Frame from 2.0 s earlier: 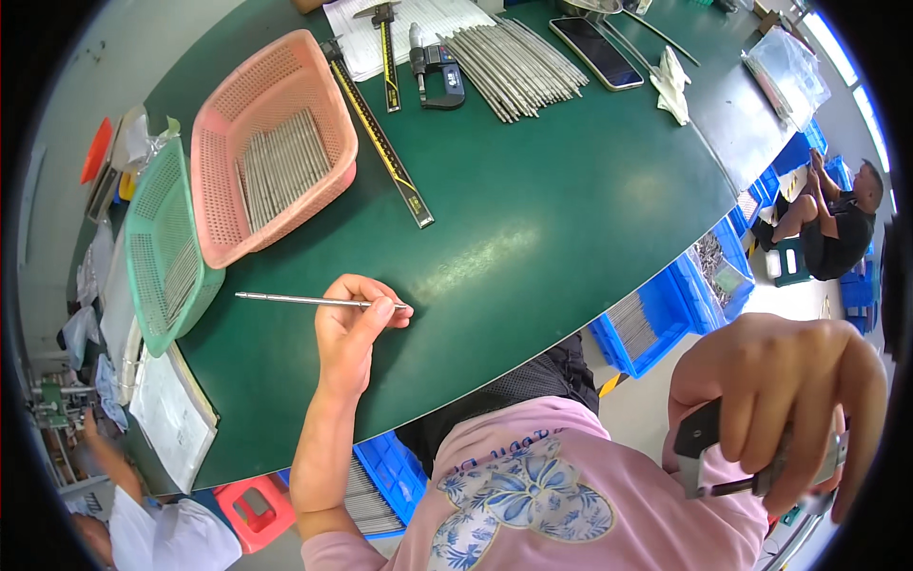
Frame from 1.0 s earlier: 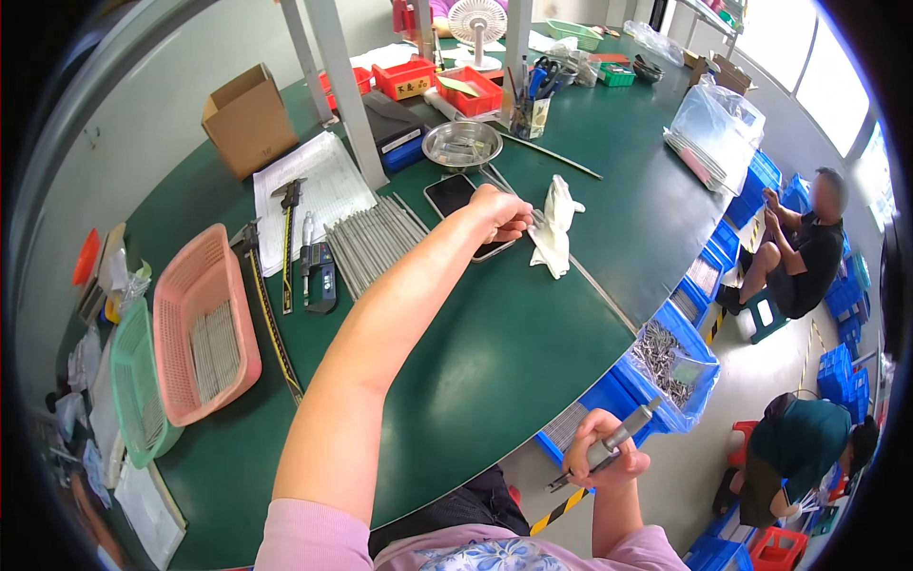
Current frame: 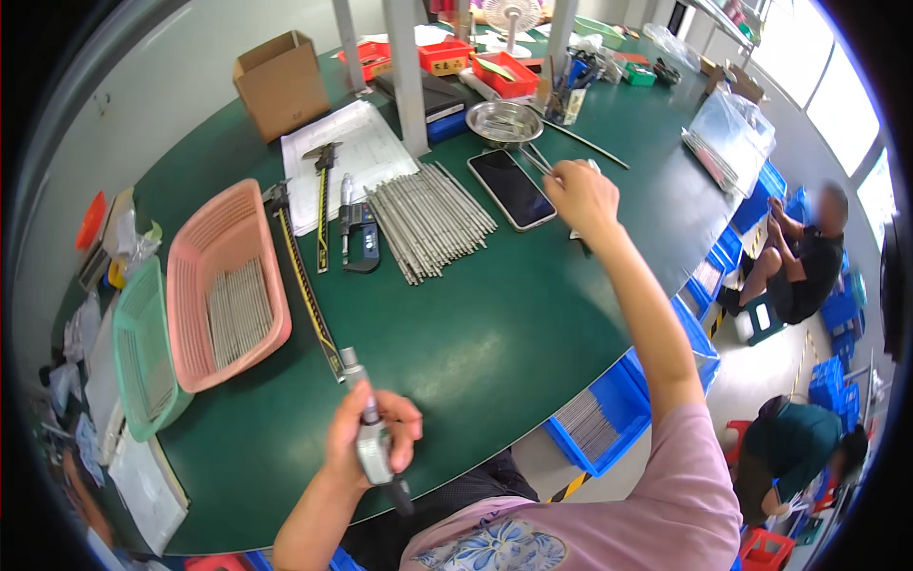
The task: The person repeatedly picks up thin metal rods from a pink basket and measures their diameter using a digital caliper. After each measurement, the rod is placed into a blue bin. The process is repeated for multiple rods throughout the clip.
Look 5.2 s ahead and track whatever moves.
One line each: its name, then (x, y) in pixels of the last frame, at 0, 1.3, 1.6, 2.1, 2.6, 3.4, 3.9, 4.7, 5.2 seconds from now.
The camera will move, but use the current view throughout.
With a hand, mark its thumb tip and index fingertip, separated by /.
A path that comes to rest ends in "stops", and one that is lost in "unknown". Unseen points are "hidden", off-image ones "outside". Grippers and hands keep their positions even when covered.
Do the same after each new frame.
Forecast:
grey digital micrometer: (372, 445) (277, 453) (271, 463) (266, 459) (322, 469) (335, 361) (332, 389) (305, 393) (335, 378)
thin metal rod: hidden hidden hidden hidden hidden hidden hidden (220, 390) (240, 416)
left hand: (351, 380)/(408, 413) (246, 402)/(285, 423) (244, 413)/(279, 430) (240, 408)/(275, 426) (256, 409)/(297, 419) (155, 369)/(166, 360) (219, 328)/(218, 325) (210, 384)/(219, 380) (276, 420)/(280, 411)

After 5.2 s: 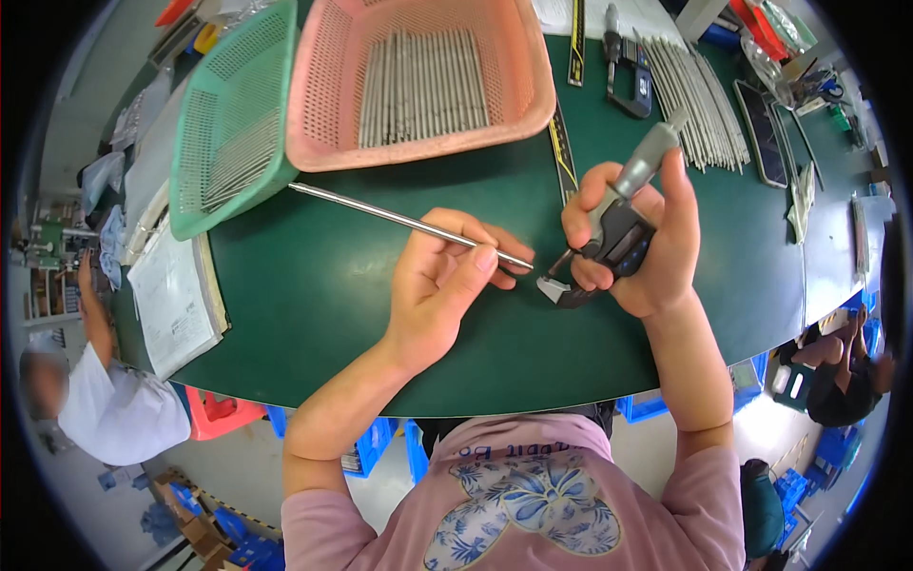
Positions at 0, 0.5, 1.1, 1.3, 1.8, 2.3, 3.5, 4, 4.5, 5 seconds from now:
grey digital micrometer: (618, 228) (609, 231) (610, 233) (606, 234) (597, 235) (598, 237) (599, 237) (563, 245) (524, 263) (686, 168)
thin metal rod: (411, 224) (436, 231) (443, 241) (440, 240) (438, 250) (444, 253) (441, 251) (422, 242) (417, 223) (626, 100)
left hand: (485, 250)/(487, 237) (507, 270)/(506, 251) (508, 277)/(506, 258) (509, 286)/(498, 262) (515, 289)/(498, 265) (519, 303)/(503, 269) (520, 289)/(499, 271) (485, 265)/(486, 273) (473, 250)/(488, 266) (491, 252)/(496, 250)
right hand: (671, 149)/(585, 200) (644, 160)/(584, 199) (657, 157)/(575, 209) (650, 157)/(568, 216) (632, 160)/(565, 212) (639, 155)/(560, 214) (643, 153)/(559, 222) (537, 286)/(533, 264) (510, 301)/(516, 263) (656, 186)/(654, 160)

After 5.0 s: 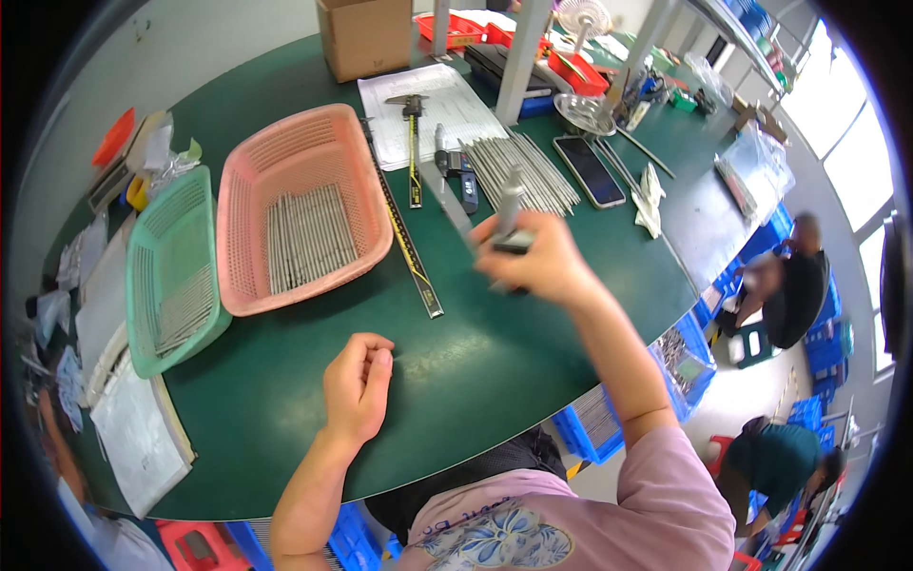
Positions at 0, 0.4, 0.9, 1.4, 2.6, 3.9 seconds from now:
grey digital micrometer: (509, 236) (574, 170) (479, 299) (464, 311) (422, 335) (461, 316)
thin metal rod: hidden hidden hidden hidden (304, 333) (344, 358)
left hand: (384, 349)/(390, 349) (410, 344)/(407, 348) (306, 270)/(306, 272) (281, 239)/(269, 252) (300, 334)/(323, 328) (410, 375)/(406, 362)
right hand: (489, 259)/(484, 241) (567, 192)/(572, 167) (498, 263)/(460, 286) (475, 277)/(439, 303) (396, 361)/(397, 346) (482, 246)/(430, 310)

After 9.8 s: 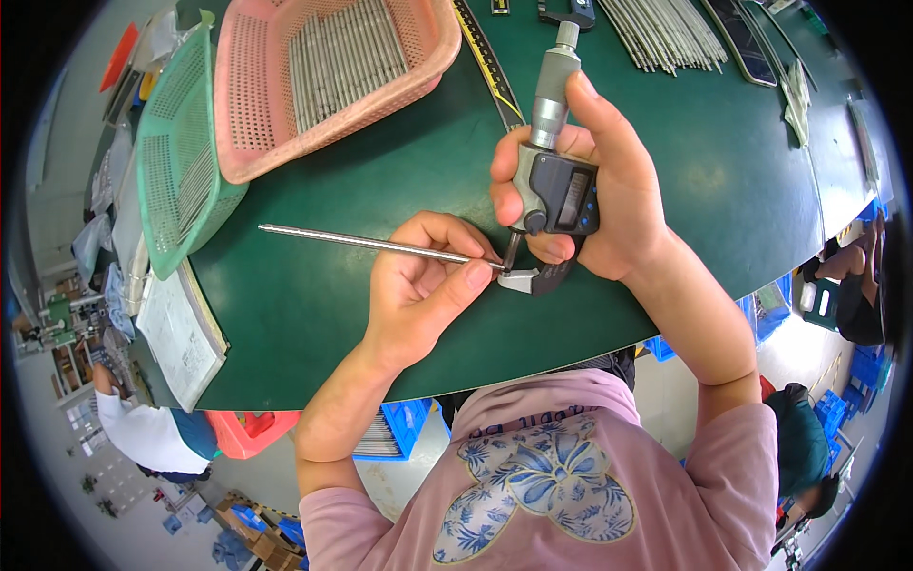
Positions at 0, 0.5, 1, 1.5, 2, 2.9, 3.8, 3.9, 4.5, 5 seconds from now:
grey digital micrometer: (555, 186) (550, 186) (550, 184) (551, 189) (547, 189) (551, 196) (596, 176) (593, 170) (571, 175) (566, 184)
thin metal rod: (382, 244) (383, 240) (381, 256) (386, 251) (385, 250) (388, 263) (475, 220) (401, 214) (368, 230) (387, 238)
left hand: (485, 268)/(473, 248) (478, 259)/(468, 247) (483, 275)/(464, 254) (478, 268)/(471, 252) (480, 267)/(465, 253) (486, 291)/(471, 261) (413, 318)/(450, 222) (331, 318)/(373, 189) (433, 227)/(434, 218) (470, 256)/(463, 242)
right hand: (584, 75)/(502, 173) (573, 81)/(496, 174) (573, 81)/(497, 169) (572, 76)/(503, 178) (568, 84)/(494, 180) (569, 85)/(501, 192) (656, 101)/(516, 139) (643, 100)/(508, 133) (619, 72)/(521, 144) (604, 79)/(517, 166)

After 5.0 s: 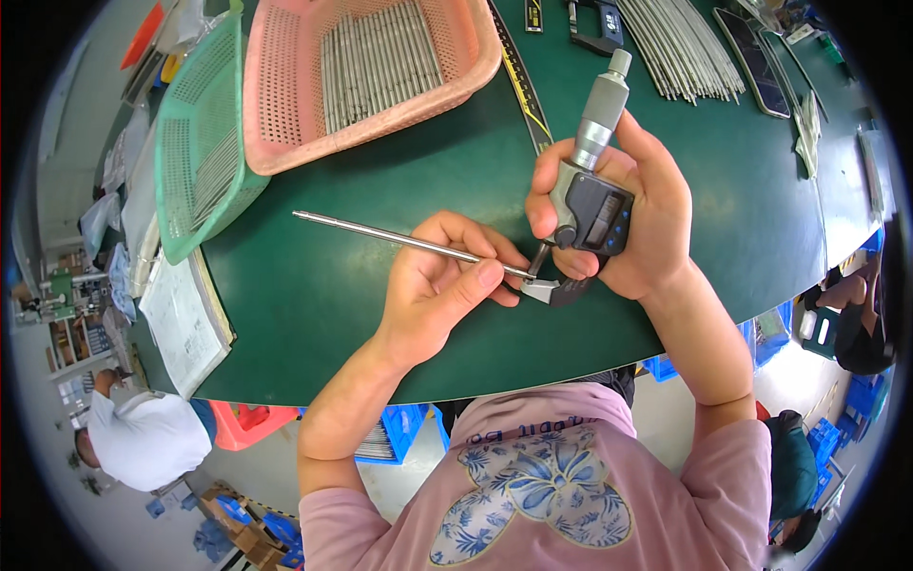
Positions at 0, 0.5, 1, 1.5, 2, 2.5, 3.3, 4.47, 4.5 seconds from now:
left hand: (493, 266)/(486, 252) (494, 266)/(486, 253) (496, 276)/(490, 253) (505, 279)/(494, 260) (507, 292)/(500, 261) (502, 269)/(495, 259) (502, 271)/(498, 257) (506, 284)/(500, 264) (505, 281)/(500, 263)
right hand: (633, 107)/(546, 184) (636, 102)/(543, 193) (630, 105)/(535, 190) (608, 114)/(531, 188) (613, 108)/(536, 195) (621, 104)/(529, 190) (619, 107)/(535, 192) stops

